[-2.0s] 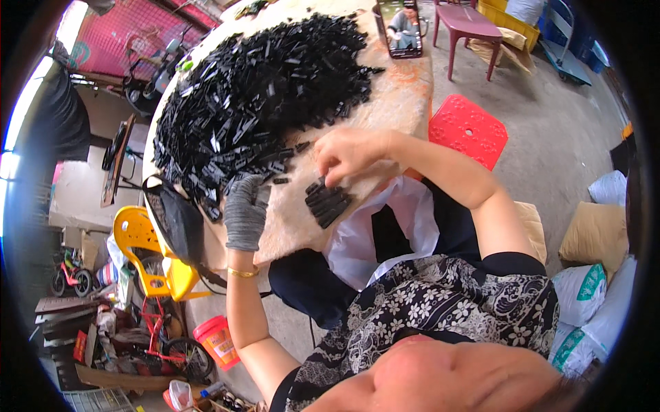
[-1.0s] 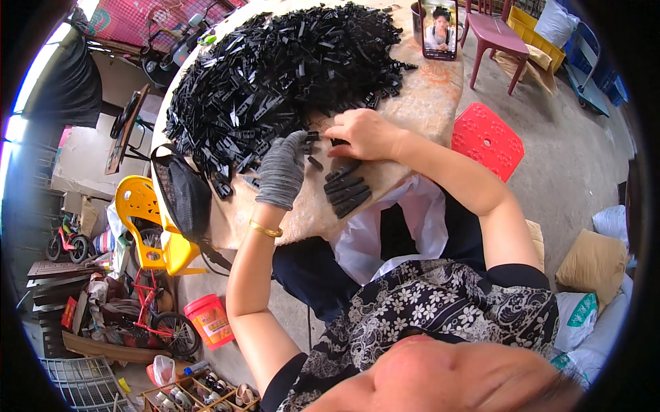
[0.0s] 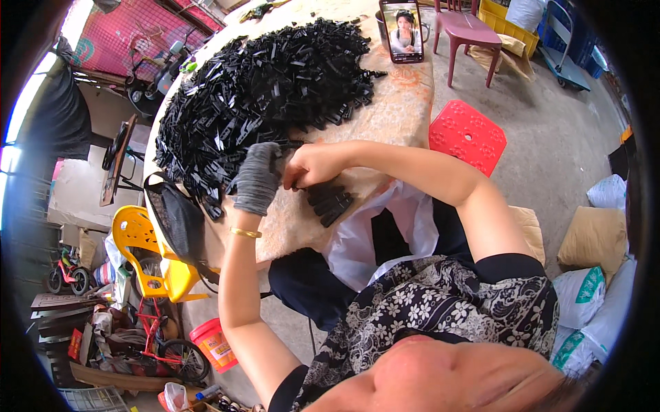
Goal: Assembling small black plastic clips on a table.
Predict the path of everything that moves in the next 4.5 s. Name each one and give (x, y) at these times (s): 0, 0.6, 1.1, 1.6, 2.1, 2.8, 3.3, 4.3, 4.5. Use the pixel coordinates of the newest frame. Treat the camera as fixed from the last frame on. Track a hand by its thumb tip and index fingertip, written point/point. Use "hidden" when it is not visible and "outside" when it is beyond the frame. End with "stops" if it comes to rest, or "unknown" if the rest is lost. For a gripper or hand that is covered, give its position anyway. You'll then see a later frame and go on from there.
black plastic clip body: (286, 153) (289, 189) (293, 186) (291, 177) (293, 182) (299, 182) (301, 177) stops
small black plastic insert: (295, 186) (306, 172) (306, 180) (303, 177) (304, 176) (309, 174) (309, 175) hidden hidden
left hand: (280, 162)/(275, 147) (291, 211)/(287, 199) (290, 196)/(283, 191) (288, 185)/(283, 176) (287, 187)/(283, 181) (296, 192)/(291, 186) (302, 180)/(292, 175) (303, 183)/(296, 166) (308, 183)/(293, 150)
right hand: (301, 185)/(287, 187) (313, 172)/(310, 166) (312, 181)/(307, 176) (311, 176)/(305, 171) (313, 175)/(307, 170) (314, 175)/(312, 169) (314, 176)/(308, 170) (309, 176)/(303, 172) (307, 176)/(301, 174)

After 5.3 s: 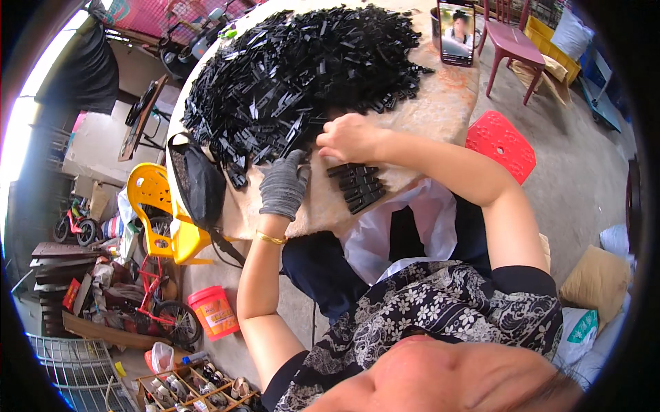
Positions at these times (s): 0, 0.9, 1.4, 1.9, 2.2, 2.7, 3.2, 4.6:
black plastic clip body: (305, 158) (303, 156) (315, 159) (315, 166) (318, 168) (321, 160) (325, 158) (353, 171)
left hand: (302, 169)/(299, 156) (304, 168)/(299, 152) (314, 167)/(309, 153) (309, 174)/(308, 164) (311, 176)/(309, 165) (324, 163)/(315, 155) (325, 162)/(318, 151) (319, 145)/(320, 134)
right hand: (322, 155)/(326, 145) (334, 158)/(319, 150) (327, 165)/(321, 154) (334, 163)/(328, 158) (333, 163)/(328, 158) (331, 161)/(331, 154) (331, 162)/(332, 154) (354, 100)/(345, 88)

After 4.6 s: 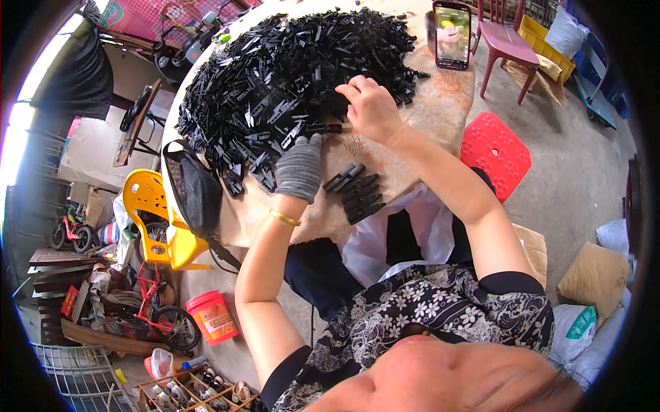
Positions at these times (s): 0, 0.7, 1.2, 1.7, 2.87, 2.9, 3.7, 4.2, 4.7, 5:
black plastic clip body: hidden (327, 173) (306, 185) (316, 169) (318, 170) (318, 170) (320, 169) (324, 166) stops
left hand: (314, 151)/(315, 140) (322, 174)/(324, 162) (300, 171)/(304, 166) (312, 169)/(305, 165) (317, 178)/(311, 169) (317, 178)/(311, 169) (318, 174)/(312, 168) (325, 171)/(313, 162) (327, 171)/(316, 161) (329, 169)/(321, 146)
right hand: (349, 106)/(339, 94) (333, 117)/(325, 109) (332, 161)/(326, 157) (332, 171)/(321, 164) (333, 165)/(328, 159) (333, 166)/(328, 160) (334, 170)/(328, 164) (330, 169)/(332, 160) (338, 163)/(337, 157) (335, 166)/(329, 160)

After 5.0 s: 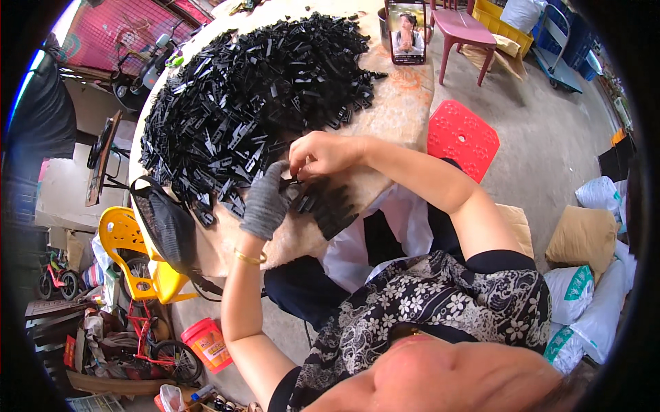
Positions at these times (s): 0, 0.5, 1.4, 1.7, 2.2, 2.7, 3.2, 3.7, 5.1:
black plastic clip body: (292, 181) (306, 185) hidden hidden hidden hidden hidden hidden hidden
black plastic clip body: hidden hidden (304, 146) (294, 155) (319, 160) (313, 158) (315, 164) (320, 160) (322, 162)
left hand: (296, 185)/(286, 163) (306, 192)/(296, 162) (307, 152)/(290, 146) (297, 159)/(283, 136) (315, 169)/(319, 156) (306, 165)/(305, 155) (312, 173)/(312, 158) (320, 168)/(312, 162) (326, 175)/(322, 139)
right hand: (302, 181)/(295, 176) (305, 187)/(308, 185) (304, 121)/(298, 116) (327, 149)/(316, 144) (333, 161)/(323, 150) (335, 154)/(326, 150) (335, 160)/(326, 154) (334, 162)/(329, 153) (328, 170)/(321, 160)

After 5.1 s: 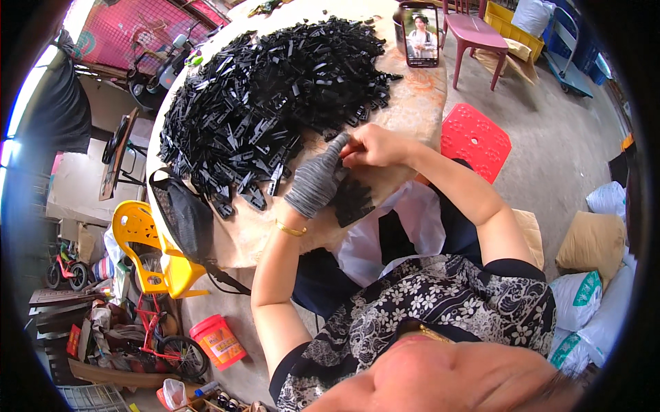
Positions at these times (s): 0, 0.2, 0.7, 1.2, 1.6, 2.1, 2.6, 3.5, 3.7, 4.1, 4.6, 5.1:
black plastic clip body: (341, 158) (346, 166) (346, 177) stops
black plastic clip body: hidden hidden hidden (315, 140) (320, 146) (330, 152) (331, 155) (338, 148) (338, 149) (339, 151) (341, 153) (335, 160)
small black plastic insert: hidden hidden hidden hidden (327, 144) (338, 146) (340, 150) hidden hidden hidden hidden hidden
left hand: (345, 171)/(342, 135) (337, 164)/(327, 136) (291, 156)/(291, 144) (311, 151)/(309, 139) (321, 154)/(315, 138) (321, 159)/(319, 153) (323, 162)/(321, 155) (334, 156)/(327, 150) (334, 158)/(327, 151) (337, 159)/(328, 151) (330, 164)/(333, 127) (344, 175)/(340, 134)
right hand: (347, 165)/(340, 157) (347, 170)/(344, 163) (334, 140)/(335, 138) (343, 143)/(330, 134) (334, 148)/(325, 142) (343, 154)/(337, 146) (347, 152)/(341, 146) (342, 154)/(342, 148) (341, 157)/(343, 150) (345, 158)/(343, 150) (345, 160)/(333, 151) (349, 166)/(348, 159)

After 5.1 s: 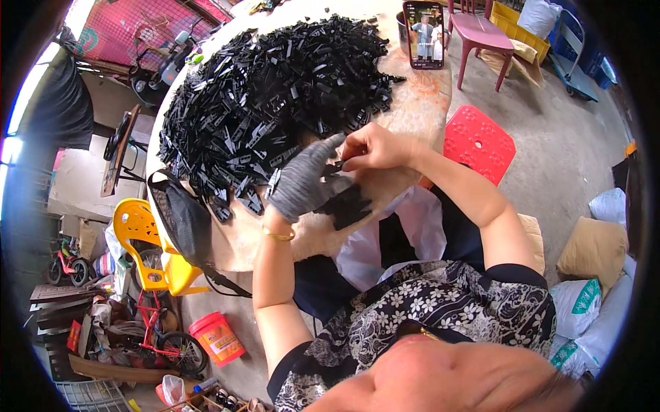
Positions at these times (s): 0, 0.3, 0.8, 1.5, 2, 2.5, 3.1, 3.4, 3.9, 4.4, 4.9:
black plastic clip body: hidden hidden (321, 155) (321, 157) (327, 151) (329, 155) (331, 159) (334, 154) (338, 154) (331, 145) (338, 171)
small black plastic insert: hidden hidden hidden (350, 151) (337, 147) (341, 149) (342, 153) hidden hidden hidden hidden
left hand: (344, 180)/(340, 138) (295, 157)/(289, 144) (324, 153)/(322, 142) (328, 164)/(322, 151) (329, 161)/(324, 144) (322, 163)/(317, 155) (325, 166)/(318, 160) (335, 162)/(321, 151) (343, 160)/(328, 150) (337, 162)/(332, 124) (284, 157)/(279, 151)
right hand: (349, 171)/(349, 163) (347, 161)/(353, 154) (368, 129)/(365, 120) (356, 154)/(343, 144) (342, 157)/(332, 147) (347, 152)/(330, 140) (344, 154)/(330, 145) (343, 153)/(335, 143) (347, 156)/(348, 149) (338, 156)/(330, 148) (352, 168)/(346, 161)

